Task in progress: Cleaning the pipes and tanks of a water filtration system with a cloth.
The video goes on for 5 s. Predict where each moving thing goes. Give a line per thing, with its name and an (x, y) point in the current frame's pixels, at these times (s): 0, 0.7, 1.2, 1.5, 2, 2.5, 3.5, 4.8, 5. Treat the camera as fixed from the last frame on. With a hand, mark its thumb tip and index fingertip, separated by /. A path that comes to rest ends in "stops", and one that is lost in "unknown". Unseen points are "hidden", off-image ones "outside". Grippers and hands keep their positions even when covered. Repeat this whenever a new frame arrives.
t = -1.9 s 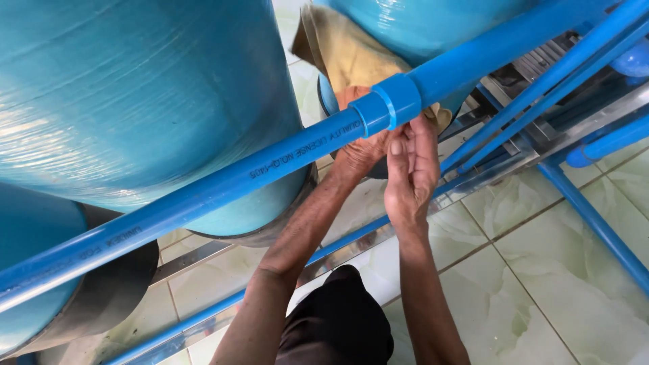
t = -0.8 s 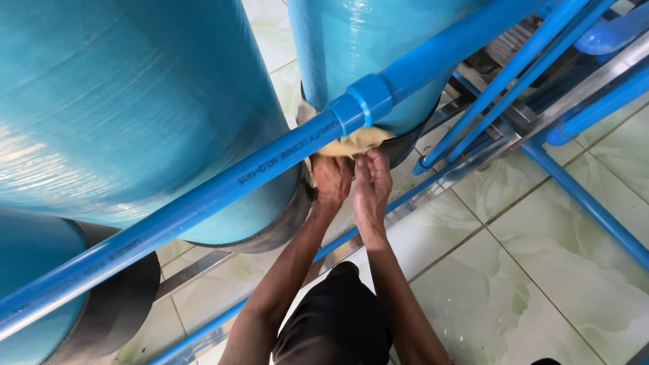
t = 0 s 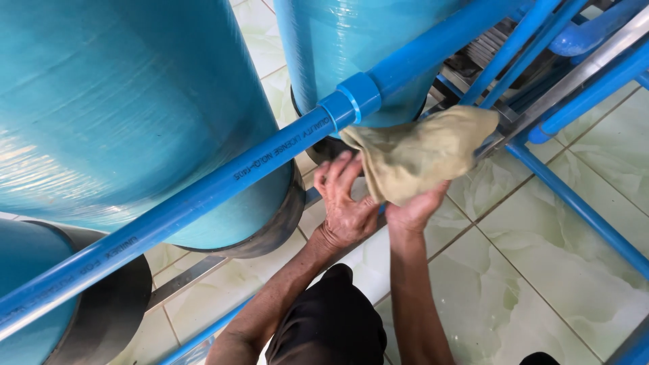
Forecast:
beige cleaning cloth: (421, 152) (432, 86) (392, 99) (455, 57) (448, 68) (366, 145) (472, 121) (521, 82) (513, 77)
left hand: (379, 194)/(382, 181) (338, 145)/(334, 131) (333, 149)/(330, 138) (347, 164)/(349, 148) (390, 205)/(401, 197) (419, 251)/(430, 243) (418, 218)/(427, 219) (470, 122)/(465, 108) (482, 114)/(475, 82)
right hand: (449, 173)/(439, 137) (417, 109)/(414, 96) (381, 128)/(383, 108) (455, 79)/(467, 47) (457, 85)/(481, 61) (386, 132)/(401, 112) (460, 118)/(477, 111) (502, 98)/(538, 70) (515, 81)/(546, 59)

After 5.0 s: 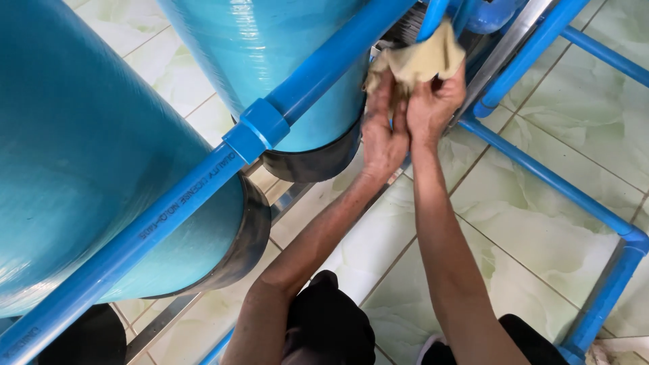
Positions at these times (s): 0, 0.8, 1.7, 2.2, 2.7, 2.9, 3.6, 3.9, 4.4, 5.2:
beige cleaning cloth: (418, 61) (400, 28) (421, 32) (403, 105) (398, 12) (321, 33) (226, 102) (200, 101) (174, 173) (210, 139)
left hand: (399, 101)/(385, 71) (375, 87)/(360, 49) (387, 89)/(373, 46) (387, 152)/(379, 115) (381, 126)/(364, 86) (335, 145)/(306, 104) (232, 145)/(224, 131) (181, 166)/(177, 148) (163, 212)/(176, 177) (229, 180)/(232, 159)
right hand: (421, 64)/(443, 38) (404, 36)/(416, 15) (416, 45)/(439, 22) (405, 110)/(418, 91) (383, 34)/(397, 1) (313, 77)/(310, 45) (223, 136)/(219, 129) (183, 141)/(180, 109) (166, 215)/(158, 182) (197, 175)/(178, 150)

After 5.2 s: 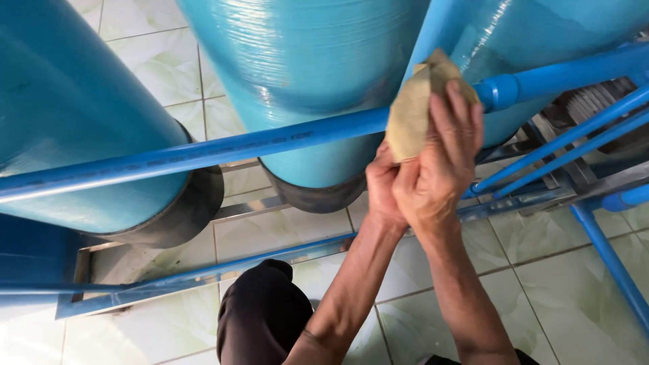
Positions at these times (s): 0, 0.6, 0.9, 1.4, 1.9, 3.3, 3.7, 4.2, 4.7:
beige cleaning cloth: (421, 103) (420, 104) (468, 149) (453, 129) (446, 149) (353, 160) (303, 182) (285, 204) (328, 204)
left hand: (394, 146)/(407, 128) (407, 145)/(418, 135) (399, 156)/(399, 126) (384, 163)/(379, 123) (400, 177)/(390, 149) (310, 210)/(315, 200) (291, 212)/(293, 203) (283, 228)/(267, 201) (257, 195)/(272, 191)
right hand: (411, 137)/(414, 105) (413, 128)/(416, 111) (467, 163)/(478, 151) (508, 117)/(474, 82) (488, 149)/(474, 121) (361, 156)/(374, 138) (293, 193)/(285, 185) (302, 197)/(307, 187) (398, 184)/(394, 170)

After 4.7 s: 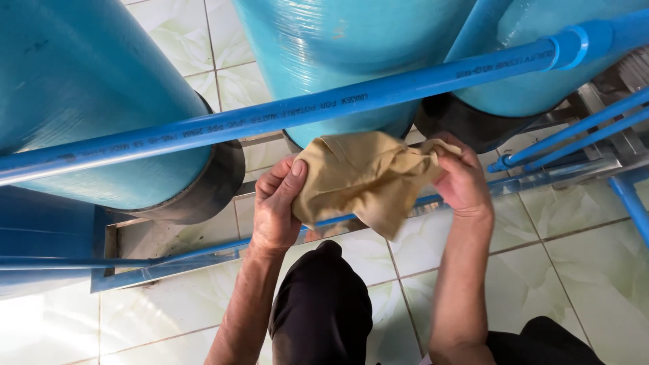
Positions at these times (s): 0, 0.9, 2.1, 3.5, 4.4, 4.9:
beige cleaning cloth: (367, 177) (417, 171) (412, 121) (403, 133) (393, 168) (374, 185)
left hand: (297, 166)/(312, 162) (338, 191)/(344, 177) (360, 181)/(358, 151) (372, 171)/(375, 180) (352, 203)/(358, 204) (342, 200)/(350, 193)
right hand: (439, 158)/(435, 143) (442, 169)/(437, 133) (413, 115)/(421, 95) (415, 121)/(418, 105) (393, 168)/(408, 147) (376, 187)/(381, 174)

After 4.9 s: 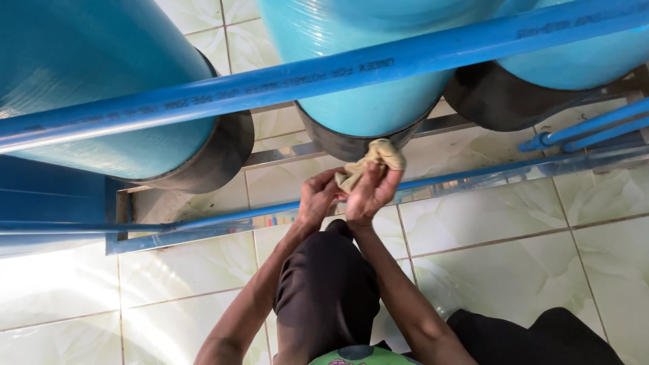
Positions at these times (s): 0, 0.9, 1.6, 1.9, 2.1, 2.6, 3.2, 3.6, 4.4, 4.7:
beige cleaning cloth: (373, 162) (380, 156) (448, 105) (440, 113) (419, 138) (412, 147) (287, 192) (282, 187) (311, 80) (342, 143)
left hand: (339, 177)/(348, 171) (340, 183)/(344, 176) (417, 147)/(421, 131) (421, 156)/(420, 147) (377, 177)/(378, 170) (380, 179)/(386, 178) (253, 228)/(254, 210) (291, 200)/(296, 188) (331, 96)/(336, 96) (371, 172)/(369, 162)
right hand: (374, 163)/(380, 149) (378, 161)/(387, 145) (459, 97)/(469, 73) (451, 94)/(459, 82) (424, 134)/(440, 119) (422, 136)/(430, 120) (302, 170)/(293, 164) (277, 234)/(274, 211) (341, 218)/(333, 207) (356, 202)/(342, 195)

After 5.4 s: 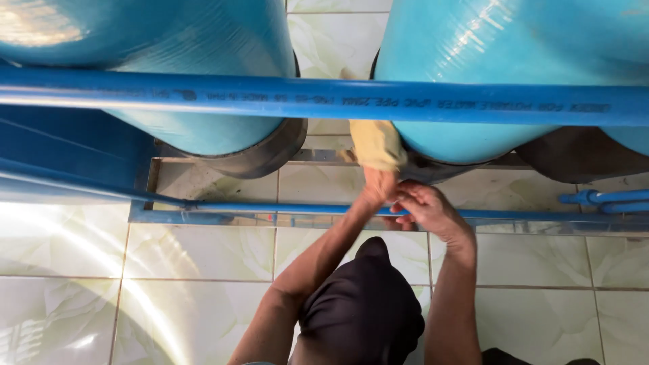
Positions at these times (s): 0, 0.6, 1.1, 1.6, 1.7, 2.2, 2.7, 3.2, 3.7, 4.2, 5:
beige cleaning cloth: (377, 144) (362, 124) (390, 168) (349, 149) (344, 157) (389, 179) (365, 169) (447, 187) (370, 173) (464, 167) (458, 158)
left hand: (400, 174)/(397, 153) (375, 127)/(373, 114) (412, 188)/(403, 163) (373, 164)/(358, 146) (357, 171)/(345, 154) (371, 157)/(362, 149) (380, 178)/(376, 170) (459, 207)/(465, 201) (367, 177)/(366, 173) (427, 196)/(435, 178) (429, 188)/(446, 177)
right hand: (397, 198)/(389, 198) (378, 191)/(381, 162) (434, 188)/(453, 173) (372, 161)/(368, 149) (365, 168)/(361, 158) (409, 184)/(423, 182) (399, 188)/(403, 177) (485, 199)/(488, 195) (384, 181)/(404, 178) (489, 184)/(501, 166) (505, 137)/(515, 125)

